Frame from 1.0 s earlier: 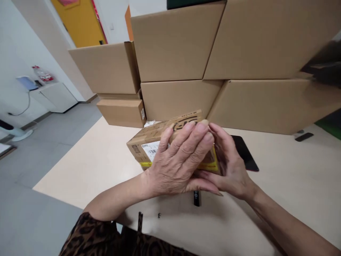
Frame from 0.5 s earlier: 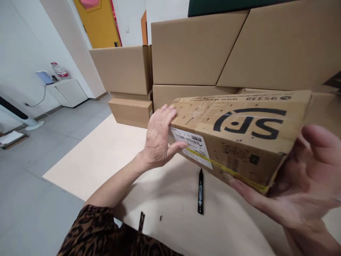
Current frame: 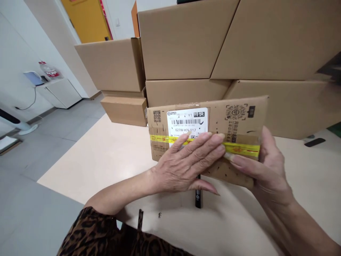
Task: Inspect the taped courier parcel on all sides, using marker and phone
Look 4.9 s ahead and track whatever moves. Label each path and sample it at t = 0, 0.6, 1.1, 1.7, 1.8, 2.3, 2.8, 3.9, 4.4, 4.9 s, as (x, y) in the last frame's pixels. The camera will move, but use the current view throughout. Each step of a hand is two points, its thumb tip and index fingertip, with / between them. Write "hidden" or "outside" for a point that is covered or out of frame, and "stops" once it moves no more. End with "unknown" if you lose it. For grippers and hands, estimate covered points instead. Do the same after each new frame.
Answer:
taped SF Express cardboard parcel: (207, 137) (229, 120) (222, 125) (221, 151) (223, 150) (215, 154) (218, 148) (202, 134) (200, 131) (203, 135)
left hand: (221, 197)/(222, 146) (179, 162)/(188, 127) (177, 153)/(188, 132) (187, 173)/(173, 113) (186, 174)/(172, 113) (204, 182)/(199, 124) (205, 182)/(187, 115) (186, 132)/(170, 108) (166, 112)/(170, 110) (178, 184)/(179, 116)
right hand: (223, 155)/(239, 117) (257, 125)/(246, 110) (253, 120)/(238, 122) (285, 114)/(240, 113) (273, 119)/(246, 111) (206, 183)/(218, 130) (209, 191)/(231, 129) (225, 142)/(250, 107) (227, 135)/(218, 117) (235, 126)/(220, 129)

